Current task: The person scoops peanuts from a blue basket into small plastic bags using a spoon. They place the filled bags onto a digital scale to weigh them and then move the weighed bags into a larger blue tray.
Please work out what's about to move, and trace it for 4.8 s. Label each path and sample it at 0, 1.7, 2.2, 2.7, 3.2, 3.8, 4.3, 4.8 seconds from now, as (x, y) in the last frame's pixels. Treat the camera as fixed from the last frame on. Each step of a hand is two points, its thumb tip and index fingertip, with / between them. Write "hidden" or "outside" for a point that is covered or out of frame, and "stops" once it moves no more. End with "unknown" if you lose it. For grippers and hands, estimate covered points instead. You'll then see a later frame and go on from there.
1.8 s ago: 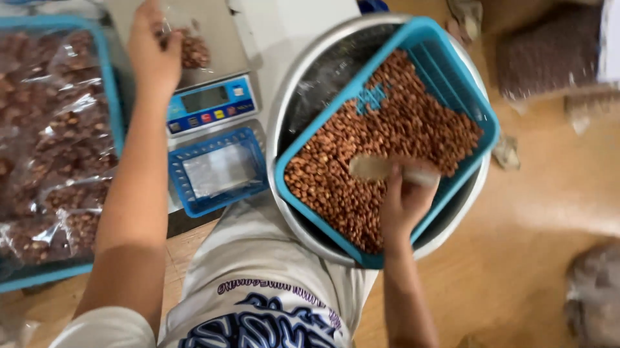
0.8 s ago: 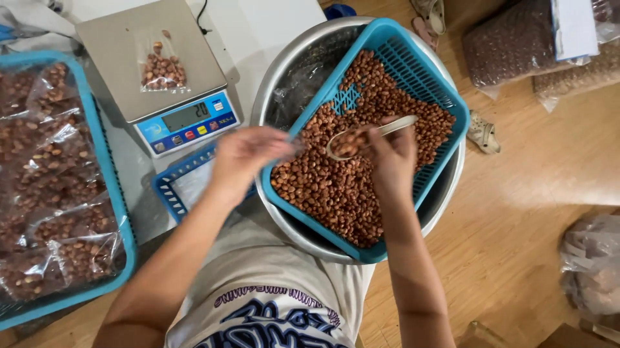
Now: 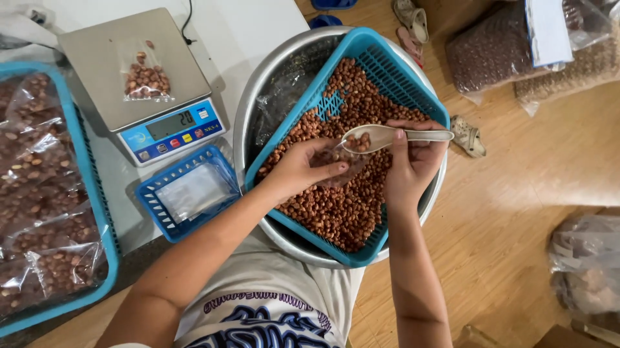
beige plastic spoon: (387, 136) (358, 164) (361, 164) (353, 167) (348, 168) (347, 169) (343, 166) (341, 132)
small clear peanut bag: (145, 75) (197, 55) (332, 198) (331, 209) (314, 214) (99, 110) hidden hidden
small clear peanut bag: (336, 164) (151, 96) (151, 96) (151, 96) (151, 96) (118, 116) hidden hidden
left hand: (346, 165)/(348, 145) (188, 10)/(187, 12) (338, 176)/(340, 177) (334, 197)/(343, 189) (330, 196)/(335, 186) (109, 102)/(72, 78) (12, 260)/outside (217, 200)/(217, 178)
right hand: (403, 128)/(417, 131) (363, 155)/(374, 154) (367, 161)/(382, 159) (361, 160)/(373, 159) (354, 162)/(371, 156) (355, 166)/(360, 165) (348, 164)/(353, 159) (328, 128)/(332, 130)

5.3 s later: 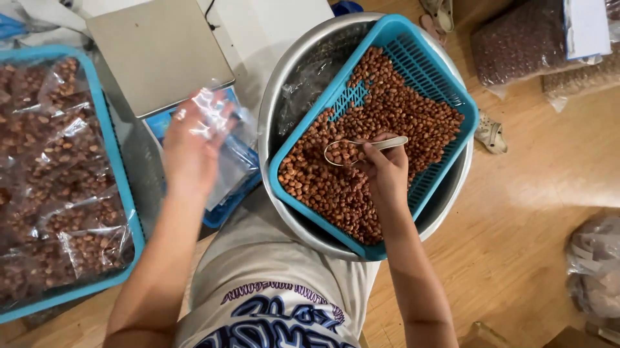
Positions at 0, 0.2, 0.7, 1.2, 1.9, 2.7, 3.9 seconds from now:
beige plastic spoon: (362, 149) (383, 140) (399, 137) (462, 129) (397, 170) (408, 139) (387, 147)
small clear peanut bag: (218, 118) (312, 154) (347, 163) (206, 82) (169, 72) stops
small clear peanut bag: hidden hidden hidden hidden (231, 165) (337, 156) hidden
left hand: (201, 105)/(203, 97) (318, 146)/(317, 135) (360, 162)/(364, 144) (207, 61)/(215, 52) (228, 167)/(232, 158) (344, 166)/(345, 138) unknown
right hand: (367, 144)/(376, 142) (391, 133)/(405, 128) (405, 129)/(416, 133) (470, 126)/(468, 124) (393, 167)/(401, 167) (416, 126)/(431, 130) (399, 140)/(409, 140)

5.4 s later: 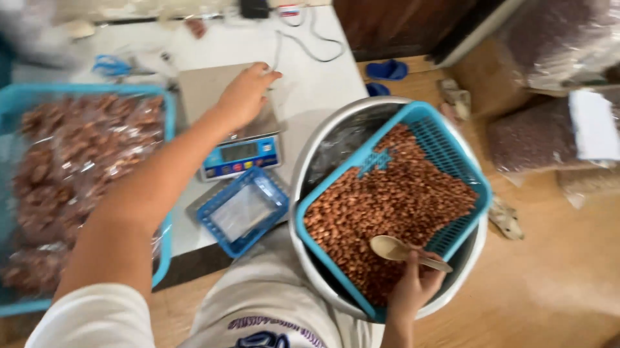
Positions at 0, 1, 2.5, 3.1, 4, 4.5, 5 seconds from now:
beige plastic spoon: (407, 253) (407, 255) (426, 240) hidden hidden hidden hidden
small green utensil: hidden hidden hidden (434, 198) (442, 198) (461, 202) (456, 203)
left hand: (262, 98)/(278, 76) (248, 97)/(258, 95) (320, 108)/(327, 103) (364, 195)/(375, 188) (361, 199)/(370, 191) (359, 198)/(367, 192) (364, 198)/(370, 197)
right hand: (416, 253)/(421, 255) (416, 255)/(425, 257) (436, 239)/(444, 241) (434, 198)/(431, 196) (440, 204)/(440, 197) (459, 205)/(458, 201) (455, 206)/(453, 202)

